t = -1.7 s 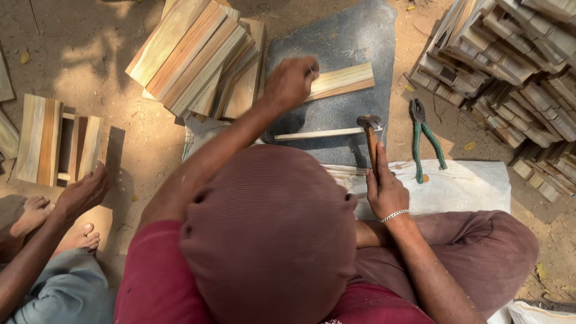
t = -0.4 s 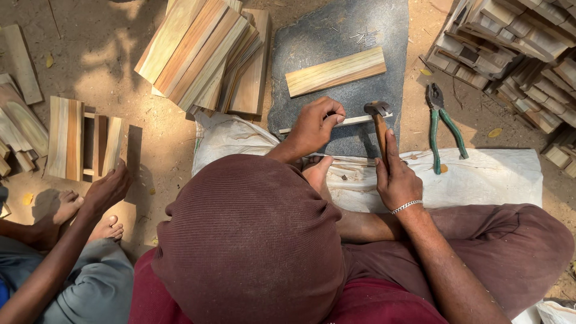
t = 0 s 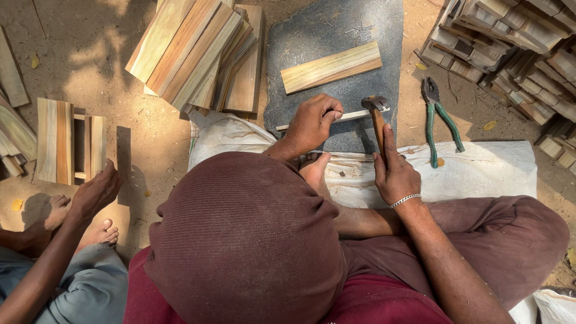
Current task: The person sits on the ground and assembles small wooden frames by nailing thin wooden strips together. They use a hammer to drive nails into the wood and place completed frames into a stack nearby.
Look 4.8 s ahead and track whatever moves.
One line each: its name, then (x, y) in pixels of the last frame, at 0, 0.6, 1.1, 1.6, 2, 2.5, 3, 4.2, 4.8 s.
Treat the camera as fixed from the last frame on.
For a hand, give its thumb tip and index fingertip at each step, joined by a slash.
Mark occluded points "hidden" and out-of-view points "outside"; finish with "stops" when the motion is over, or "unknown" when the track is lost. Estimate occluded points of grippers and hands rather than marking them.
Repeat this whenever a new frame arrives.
claw hammer with wooden handle: (380, 135) (379, 135) (404, 149) (364, 146) (375, 140) (405, 160) (369, 139) (379, 133) (362, 134)
pale grained wooden board: (342, 118) (342, 117) (342, 119) (339, 121) (341, 119) (333, 118) (334, 121) (328, 110) (333, 126)
left hand: (339, 112)/(339, 114) (341, 116)/(340, 116) (339, 116)/(339, 116) (336, 115)/(336, 116) (337, 117)/(337, 116) (314, 129)/(316, 123) (317, 130)/(315, 123) (321, 139)/(321, 106) (326, 119)/(322, 95)
right hand: (376, 158)/(391, 126) (374, 159)/(392, 126) (385, 168)/(406, 132) (379, 172)/(389, 140) (376, 170)/(384, 132) (379, 172)/(394, 138) (378, 170)/(385, 136) (372, 159)/(390, 123) (360, 157)/(371, 125)

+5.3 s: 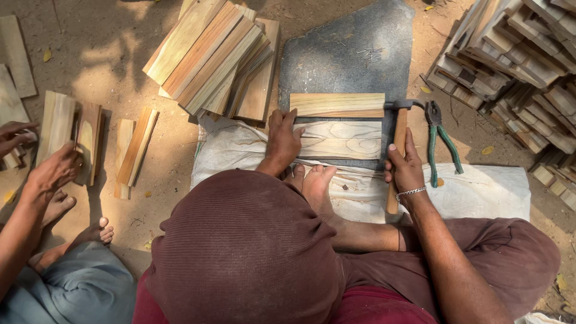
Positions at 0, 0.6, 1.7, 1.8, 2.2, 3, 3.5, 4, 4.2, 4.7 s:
claw hammer with wooden handle: (399, 148) (403, 146) (388, 92) (398, 106) (421, 141) (399, 130) (413, 171) (477, 209) (562, 190) (493, 168)
pale grained wooden board: (338, 140) (342, 135) (333, 144) (337, 140) (341, 134) (348, 120) (352, 120) (450, 127) (455, 120) (446, 129)
yellow plank with orange edge: (337, 105) (340, 100) (327, 109) (327, 109) (352, 122) (352, 109) (358, 110) (466, 110) (475, 101) (463, 112)
left hand: (303, 129)/(294, 108) (305, 125)/(293, 108) (326, 160)/(323, 122) (328, 152)/(317, 115) (307, 124)/(307, 105) (298, 120)/(309, 110) (300, 122)/(312, 113) (454, 109)/(454, 99) (457, 107)/(454, 96) (450, 114)/(450, 102)
right hand: (391, 147)/(411, 129) (391, 151)/(412, 128) (385, 105)/(385, 93) (381, 116)/(384, 108) (403, 132)/(409, 128) (408, 148)/(419, 141) (396, 191)/(400, 185) (471, 215)/(463, 200) (525, 199)/(519, 181) (489, 175)/(483, 170)

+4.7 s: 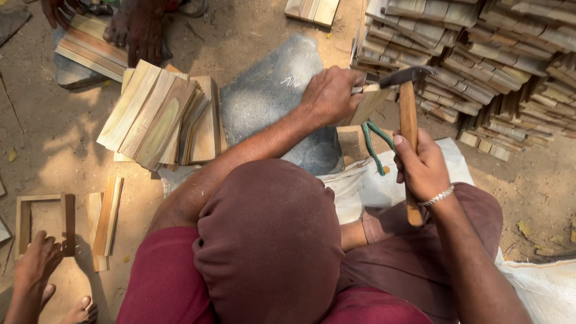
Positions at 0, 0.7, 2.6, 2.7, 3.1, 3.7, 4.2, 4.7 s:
claw hammer with wooden handle: (409, 131) (416, 134) (345, 210) stops
pale grained wooden board: (364, 110) (305, 140) hidden hidden hidden hidden hidden hidden
yellow plank with orange edge: (371, 92) (305, 127) hidden hidden hidden hidden hidden hidden
brown strip with yellow oval grain: (166, 122) (166, 122) (166, 122) (166, 122) (166, 122) (145, 114) (250, 138) (285, 138)
narrow pale wooden strip: (148, 113) (148, 113) (148, 113) (148, 113) (148, 113) (125, 102) (242, 120) (279, 121)
wide cream wooden plank: (127, 105) (127, 105) (127, 105) (127, 105) (127, 105) (101, 89) (226, 99) (271, 103)
left hand: (362, 96)/(360, 87) (269, 151)/(264, 142) (262, 173)/(268, 158) (251, 163)/(258, 146) (179, 144)/(144, 133) (166, 130)/(102, 126) (249, 158)/(209, 126) (265, 154)/(237, 129)
right hand: (404, 136)/(401, 134) (386, 153)/(390, 136) unknown

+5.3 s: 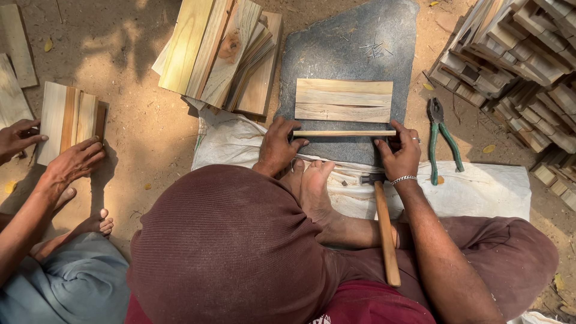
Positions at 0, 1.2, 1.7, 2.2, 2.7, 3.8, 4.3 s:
claw hammer with wooden handle: (385, 229) (428, 192) (386, 164) (385, 164) (384, 165) (367, 164) (408, 174)
left hand: (308, 143)/(299, 126) (342, 67)/(351, 56) (341, 126)/(342, 125) (340, 127)/(341, 129) (341, 130)/(341, 131) (340, 132)/(340, 132) (339, 136)/(340, 124)
right hand: (377, 142)/(391, 123) (414, 200)/(432, 179) (380, 182)/(395, 158) (379, 182)/(395, 158) (378, 183)/(394, 159) (369, 185)/(380, 181) (392, 184)/(398, 172)

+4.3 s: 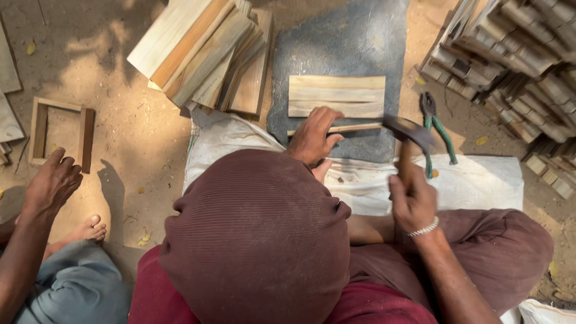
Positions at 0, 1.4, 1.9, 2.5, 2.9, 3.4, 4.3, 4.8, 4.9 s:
claw hammer with wooden handle: (407, 167) (363, 145) (391, 130) (387, 134) (416, 129) (442, 76) (421, 168) (377, 132) (441, 139)
brown strip with yellow oval grain: (340, 129) (344, 142) (340, 131) (337, 139) (335, 140) (347, 139) (347, 130) (347, 118) (350, 119)
narrow pale wooden strip: (342, 109) (342, 109) (342, 109) (338, 116) (343, 118) (343, 114) (347, 125) (347, 113) (349, 115)
wide cream wooden plank: (337, 88) (337, 88) (337, 88) (337, 88) (346, 84) (338, 73) stops
left hand: (337, 131)/(338, 118) (334, 147)/(331, 137) (315, 124)/(306, 106) (312, 132)/(301, 116) (315, 96)/(321, 79) (331, 149)/(334, 124) (312, 130)/(314, 122) (300, 121)/(309, 117) (300, 126)/(308, 120)
right hand: (391, 177)/(396, 166) (357, 157)/(366, 154) (378, 132)/(389, 126) (372, 143)/(387, 132) (403, 131)/(409, 125) (423, 75)/(429, 75) (402, 164)/(415, 144) (382, 154)/(387, 117) (411, 155)/(437, 125)

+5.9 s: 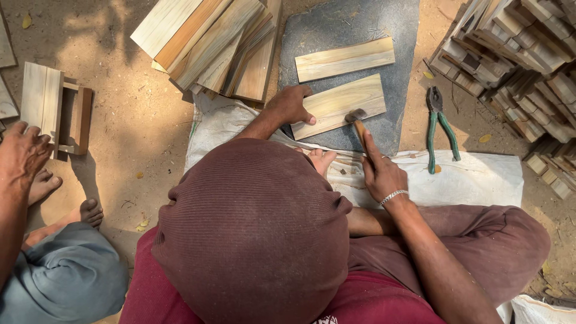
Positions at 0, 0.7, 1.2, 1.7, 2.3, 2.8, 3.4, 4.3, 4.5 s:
claw hammer with wooden handle: (364, 141) (446, 182) (428, 154) (386, 141) (386, 141) (385, 140) (387, 144) (387, 133) (387, 133)
brown strip with yellow oval grain: (340, 115) (357, 119) (354, 125) (351, 113) (343, 120) (343, 120) (343, 120) (357, 114) (357, 114)
narrow pale wooden strip: (337, 96) (357, 115) (356, 106) (351, 107) (344, 116) (344, 116) (344, 116) (357, 110) (357, 110)
wide cream wooden plank: (345, 59) (345, 59) (345, 59) (345, 59) (353, 56) (347, 77) stops
left hand: (314, 125)/(310, 96) (321, 127)/(325, 119) (327, 130)/(335, 93) (325, 112)/(328, 110) (345, 84)/(343, 51) (351, 53)/(351, 47) (354, 44)/(359, 39) (350, 108)/(350, 108) (351, 109)/(350, 109)
right hand: (364, 162)/(372, 131) (412, 174)/(430, 162) (413, 166)/(448, 140) (386, 162)/(402, 128) (378, 158)/(396, 127) (377, 158)/(396, 129) (378, 160)/(397, 129) (379, 151)/(400, 121) (378, 152)/(399, 120)

